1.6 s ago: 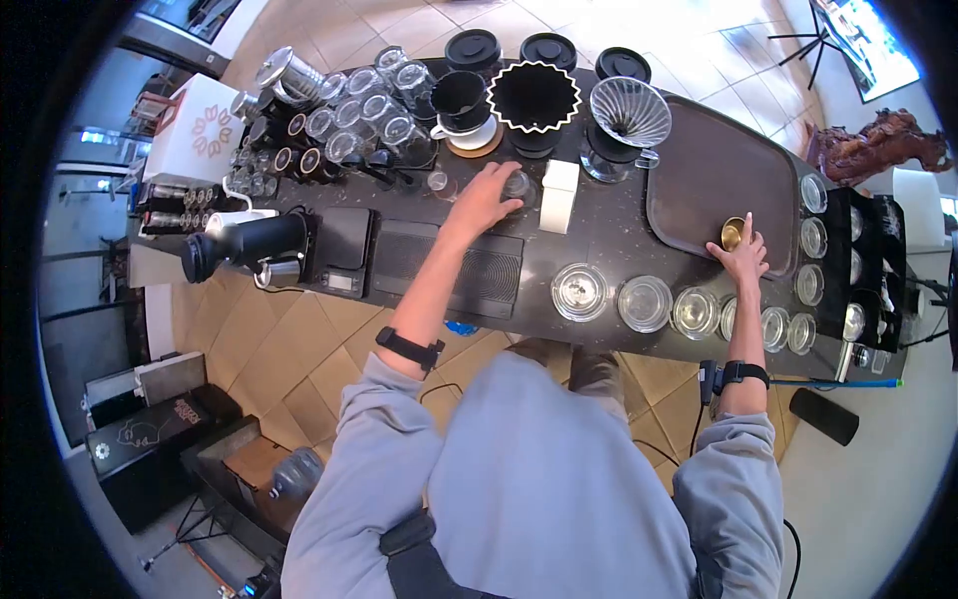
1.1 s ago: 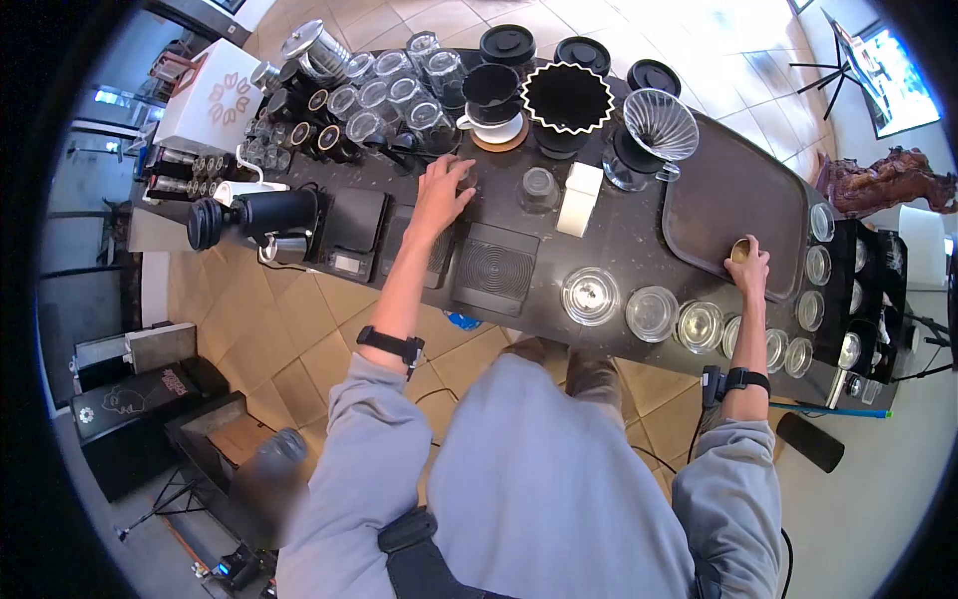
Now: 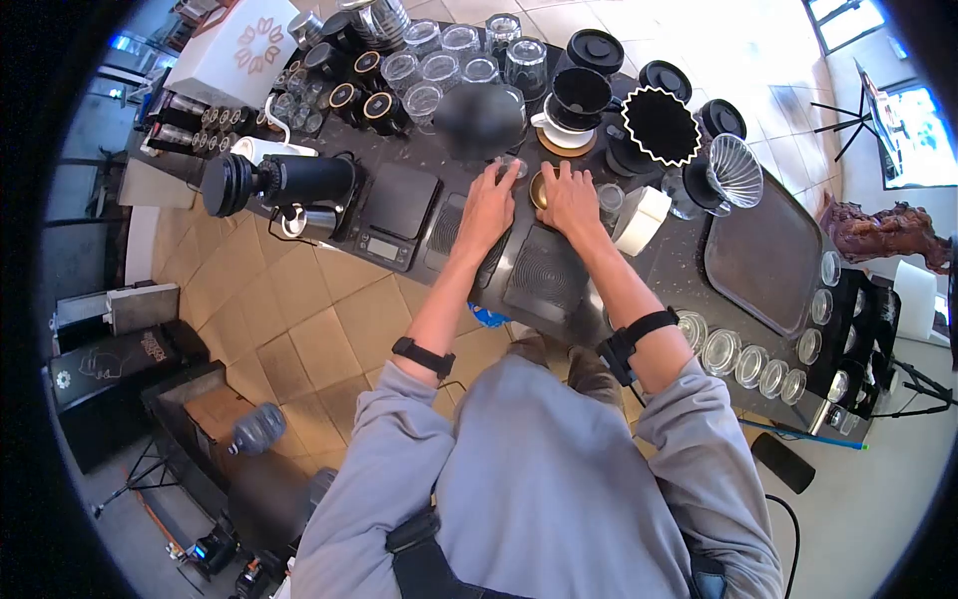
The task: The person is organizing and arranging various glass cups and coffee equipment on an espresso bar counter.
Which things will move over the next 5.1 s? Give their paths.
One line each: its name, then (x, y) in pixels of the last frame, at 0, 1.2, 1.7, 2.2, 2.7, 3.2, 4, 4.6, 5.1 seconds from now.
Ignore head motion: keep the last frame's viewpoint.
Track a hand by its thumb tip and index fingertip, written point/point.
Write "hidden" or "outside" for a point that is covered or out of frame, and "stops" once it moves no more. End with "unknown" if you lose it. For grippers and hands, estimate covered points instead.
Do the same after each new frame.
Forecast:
clear glass cup: (626, 311) (626, 311) (626, 308) (702, 295) (722, 258) (726, 260) stops
clear glass cup: (690, 332) (690, 332) (698, 327) (773, 286) (766, 289) (758, 283) stops
clear glass cup: (721, 352) (721, 352) (721, 352) (721, 352) (721, 352) (721, 352) (724, 354) (743, 347) (786, 302)
clear glass cup: (751, 367) (751, 367) (751, 367) (751, 367) (751, 367) (751, 367) (752, 365) (782, 363) (818, 359)
left hand: (507, 194)/(517, 162) (629, 346)/(674, 310) (637, 348)/(674, 308) (717, 333)/(746, 289) (730, 291)/(748, 248) (728, 290)/(747, 248) (711, 376)/(747, 352) (739, 377)/(768, 337) (783, 327)/(807, 293)
right hand: (541, 213)/(549, 167) (666, 363)/(699, 317) (681, 351)/(712, 302) (757, 302)/(787, 270) (749, 308)/(778, 270) (742, 302)/(772, 263) (734, 387)/(768, 347) (771, 382)/(798, 347) (807, 374)/(834, 347)

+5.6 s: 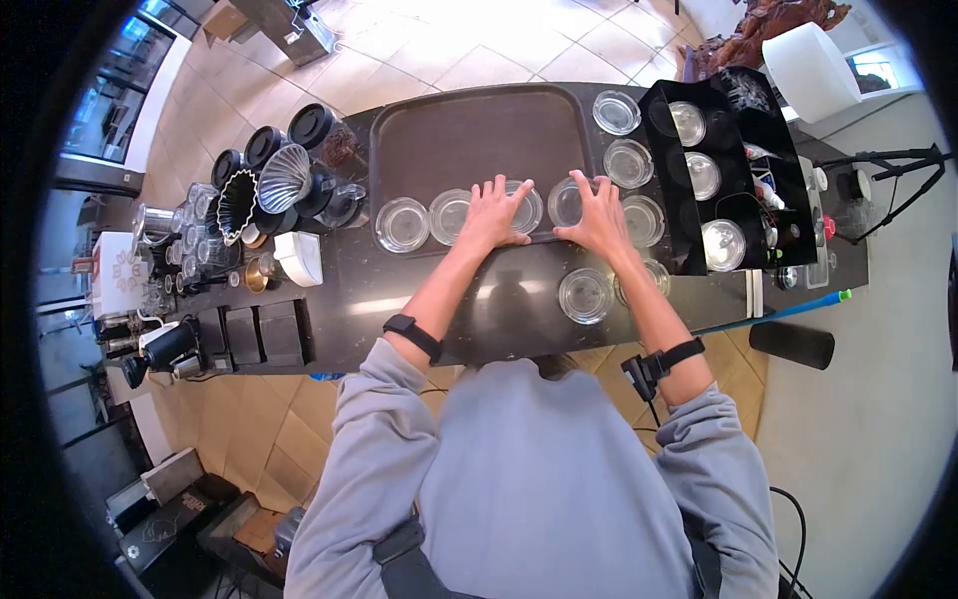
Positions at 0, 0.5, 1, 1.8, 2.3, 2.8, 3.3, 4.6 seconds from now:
clear glass cup: (585, 295) (585, 295) (585, 295) (586, 297) (432, 169) (406, 170) (404, 169) (398, 173)
clear glass cup: (648, 282) (648, 282) (648, 282) (639, 285) (616, 274) (459, 148) (445, 162) (449, 165)
left hand: (523, 242)/(530, 181) (520, 245)/(528, 184) (523, 244)/(528, 185) (588, 326)/(608, 277) (449, 196)/(430, 140) (417, 193)/(409, 145) (420, 196)/(409, 146) (585, 234)/(599, 182)
right hand: (562, 232)/(578, 171) (554, 235)/(561, 174) (552, 238)/(562, 169) (641, 313)/(646, 259) (616, 304)/(625, 241) (454, 177)/(455, 114) (440, 190)/(436, 135) (627, 245)/(653, 195)

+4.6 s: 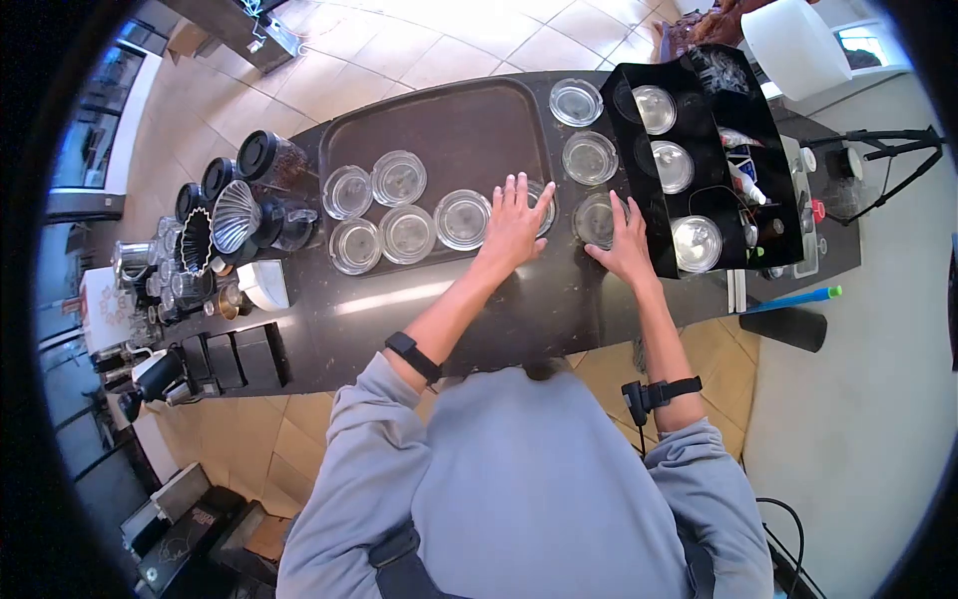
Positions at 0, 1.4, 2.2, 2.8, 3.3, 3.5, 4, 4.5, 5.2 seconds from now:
clear glass cup: (599, 220) (462, 153) (458, 160) stops
clear glass cup: (590, 157) (545, 143) (508, 148) stops
clear glass cup: (575, 102) (575, 102) (575, 102) (575, 102) (568, 103) (567, 104) (424, 95) (412, 114) (419, 128)
left hand: (542, 240)/(553, 184) (476, 180)/(479, 132) (477, 187)/(474, 139) (460, 166)/(461, 129) (369, 264)/(367, 234) (370, 272)/(367, 250) (401, 285)/(402, 288) (402, 291)/(403, 292) (404, 294)/(401, 280)
right hand: (590, 248)/(617, 192) (529, 168)/(568, 109) (495, 181)/(520, 121) (536, 123)/(553, 96) (566, 123)/(558, 74) (567, 124)/(560, 77) (419, 117)/(423, 64) (401, 139)/(409, 91) (397, 138)/(408, 103)

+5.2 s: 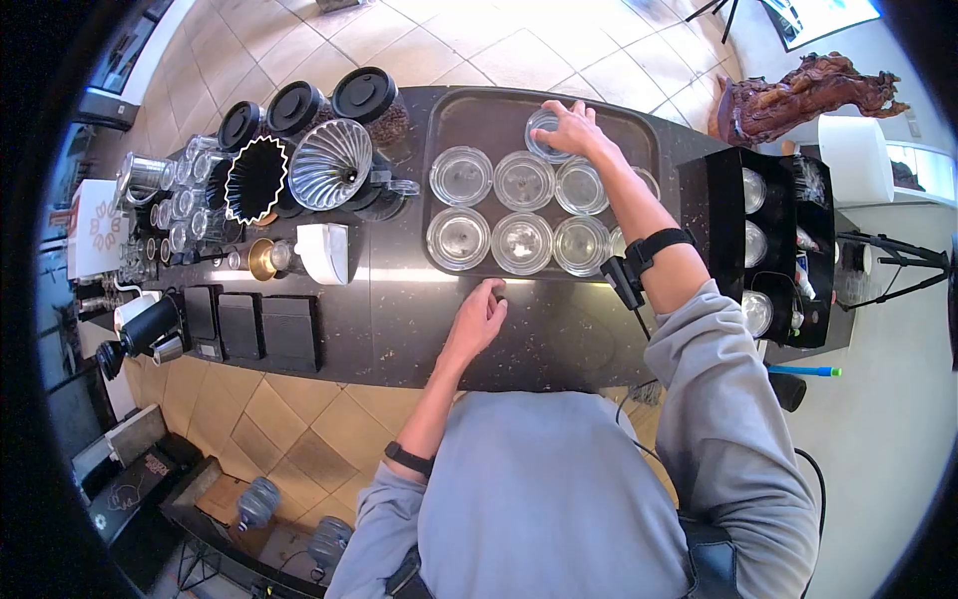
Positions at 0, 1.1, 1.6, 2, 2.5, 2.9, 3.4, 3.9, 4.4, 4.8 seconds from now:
left hand: (504, 304)/(500, 287) (477, 214)/(477, 192) (487, 173)/(472, 143) (484, 178)/(471, 144) (465, 264)/(434, 231) (469, 268)/(424, 230) (467, 274)/(413, 237) (469, 303)/(423, 279) (498, 371)/(482, 354) (422, 424)/(434, 426)
right hand: (531, 137)/(545, 104) (601, 172)/(610, 154) (616, 184)/(625, 164) (629, 189)/(646, 164) (644, 243)/(667, 228) (634, 258)/(665, 238) (652, 253)/(669, 234) (669, 256)/(657, 241) (669, 260)/(655, 242) (637, 305)/(638, 317)

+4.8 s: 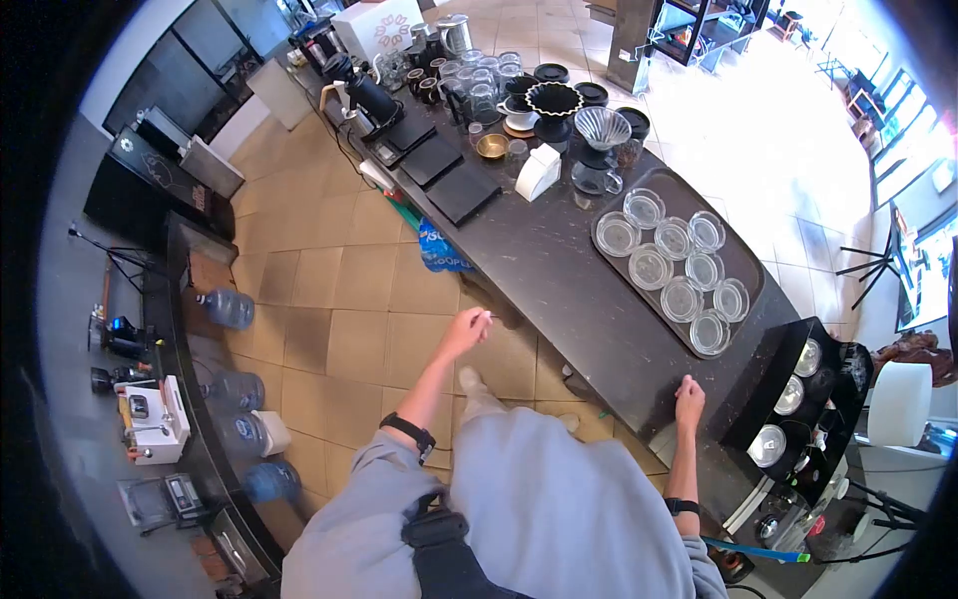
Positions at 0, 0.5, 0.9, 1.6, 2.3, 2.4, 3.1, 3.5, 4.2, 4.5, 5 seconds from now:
black scale with ribbed mat: (463, 192) (463, 192) (463, 192) (468, 193) (476, 205) (477, 206) (484, 212) (478, 203) stops
black scale with ribbed mat: (430, 162) (430, 162) (430, 162) (430, 162) (430, 162) (430, 162) (430, 162) (430, 162) (437, 165) (444, 173) (447, 177)
left hand: (488, 312)/(489, 327) (402, 288)/(409, 286) (409, 211)/(417, 203) (460, 174)/(458, 164) (468, 183)/(469, 191) (468, 183)/(470, 192) (469, 198)/(478, 198) (435, 155)/(442, 146) (428, 155)/(430, 145) (432, 161)/(438, 157) (432, 167)/(442, 164)
right hand: (688, 376)/(681, 392) (534, 307)/(532, 315) (484, 233)/(492, 228) (490, 202)/(502, 211) (501, 206)/(497, 221) (502, 208)/(498, 222) (508, 213)/(508, 229) (487, 186)/(499, 189) (445, 165)/(458, 176) (453, 174)/(470, 184) (447, 180)/(475, 188)

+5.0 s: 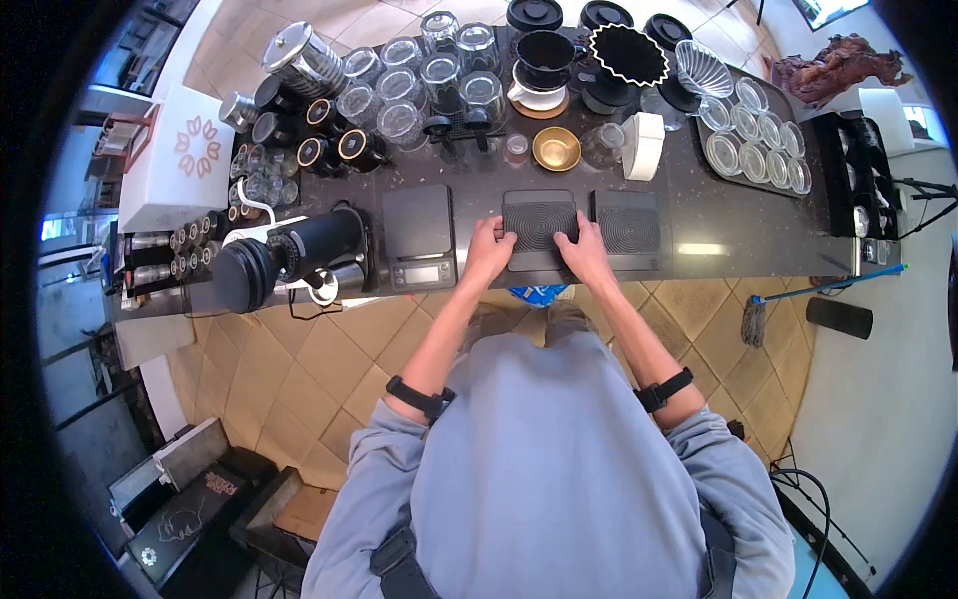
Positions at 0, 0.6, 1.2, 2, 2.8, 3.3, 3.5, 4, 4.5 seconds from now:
black digital scale with display: (419, 237) (419, 237) (442, 233) (463, 233) (457, 239) stops
white napkin holder with napkins: (642, 147) (642, 147) (642, 147) (642, 147) (643, 145) (649, 145) (663, 153) (580, 204) (408, 201)
left hand: (510, 235)/(502, 219) (453, 239)/(437, 211) (420, 243)/(402, 222) (436, 241)/(423, 220) (505, 240)/(505, 213) (567, 235)/(559, 204) (569, 238)/(559, 203) (507, 258)/(499, 221) (402, 275)/(369, 250)
right hand: (557, 233)/(583, 212) (527, 242)/(550, 199) (454, 237)/(473, 213) (505, 241)/(499, 206) (646, 153)/(676, 131) (641, 157)/(672, 138) (659, 167)/(684, 154) (577, 231)/(587, 197) (387, 226)/(412, 199)

